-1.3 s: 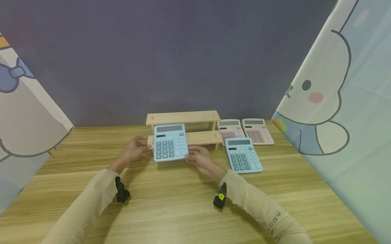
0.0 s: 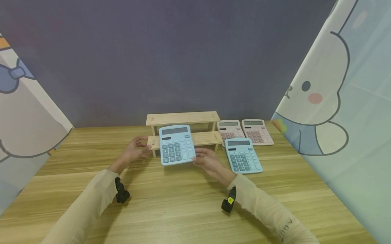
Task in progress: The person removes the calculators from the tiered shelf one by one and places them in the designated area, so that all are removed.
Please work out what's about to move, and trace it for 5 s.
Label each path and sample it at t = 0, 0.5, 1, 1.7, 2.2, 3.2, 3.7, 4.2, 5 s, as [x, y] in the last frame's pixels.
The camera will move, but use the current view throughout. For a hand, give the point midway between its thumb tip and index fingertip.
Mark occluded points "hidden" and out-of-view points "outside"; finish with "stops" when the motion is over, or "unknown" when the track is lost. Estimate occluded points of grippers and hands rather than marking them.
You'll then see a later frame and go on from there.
light blue calculator: [177, 144] [186, 145] [193, 145] [205, 146] [212, 146] [232, 147] [243, 146] [252, 146] [265, 147]
right hand: [192, 157] [201, 158] [210, 158] [223, 158] [231, 158] [252, 160] [263, 160] [274, 161] [288, 162]

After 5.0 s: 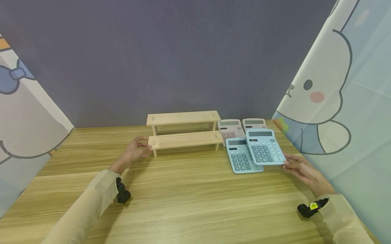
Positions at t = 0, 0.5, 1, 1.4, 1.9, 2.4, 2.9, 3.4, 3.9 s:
light blue calculator: [266, 147] [272, 149] [275, 150] [275, 152] [274, 152] [273, 152] [274, 152] [274, 153] hidden
right hand: [289, 162] [297, 164] [300, 165] [301, 164] [298, 164] [295, 166] stops

